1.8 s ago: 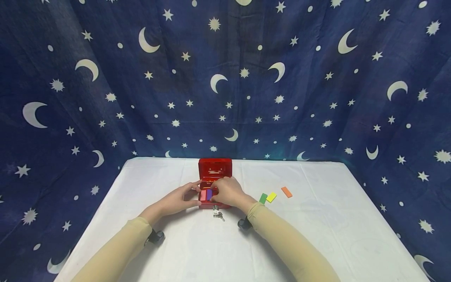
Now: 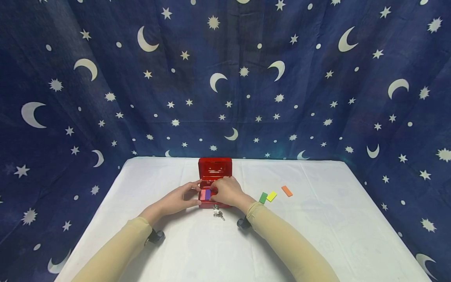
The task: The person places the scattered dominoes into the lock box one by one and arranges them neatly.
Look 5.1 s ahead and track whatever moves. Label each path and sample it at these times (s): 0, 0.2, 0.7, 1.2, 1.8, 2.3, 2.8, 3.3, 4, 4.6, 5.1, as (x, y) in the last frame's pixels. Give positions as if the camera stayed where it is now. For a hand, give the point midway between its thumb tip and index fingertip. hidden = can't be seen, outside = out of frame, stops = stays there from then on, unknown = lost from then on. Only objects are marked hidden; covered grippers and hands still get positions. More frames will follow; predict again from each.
right hand: (211, 196) (211, 196) (214, 190) (228, 189) (256, 186) (278, 187) (286, 188) (291, 193) stops

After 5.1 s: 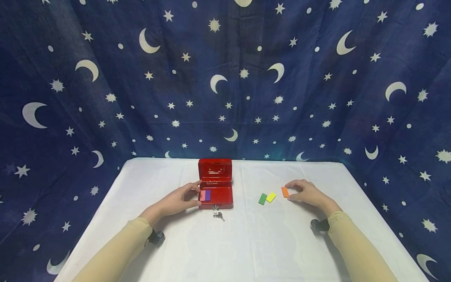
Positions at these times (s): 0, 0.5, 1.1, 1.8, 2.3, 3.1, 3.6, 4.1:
orange domino: (285, 192) (285, 192) (285, 192) (285, 191) (285, 192) (285, 192) (278, 188) (268, 187)
right hand: (289, 193) (289, 193) (289, 194) (289, 194) (289, 194) (289, 194) (281, 189) (272, 190)

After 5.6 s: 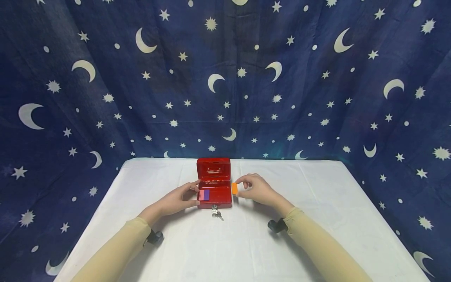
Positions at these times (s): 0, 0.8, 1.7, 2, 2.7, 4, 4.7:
orange domino: (235, 189) (222, 188) (214, 191) stops
right hand: (238, 190) (225, 191) (217, 193) stops

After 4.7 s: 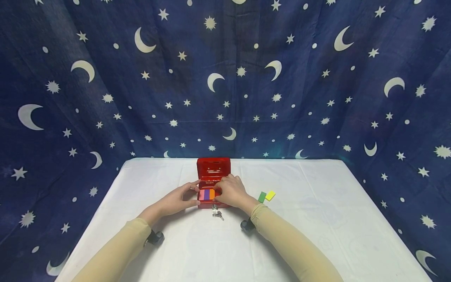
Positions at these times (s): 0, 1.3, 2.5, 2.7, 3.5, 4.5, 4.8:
right hand: (215, 196) (238, 187) (256, 190) (259, 193) (270, 195) (275, 198) (274, 199)

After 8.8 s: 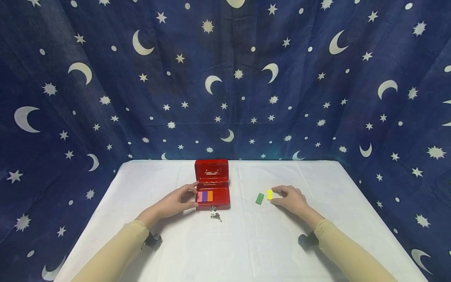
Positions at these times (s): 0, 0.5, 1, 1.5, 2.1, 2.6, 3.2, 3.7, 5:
yellow domino: (270, 194) (270, 195) (269, 194) (270, 194) (270, 194) (270, 194) (270, 194) (272, 194) (258, 188)
right hand: (274, 197) (274, 197) (274, 196) (274, 197) (274, 197) (274, 197) (274, 197) (275, 195) (262, 191)

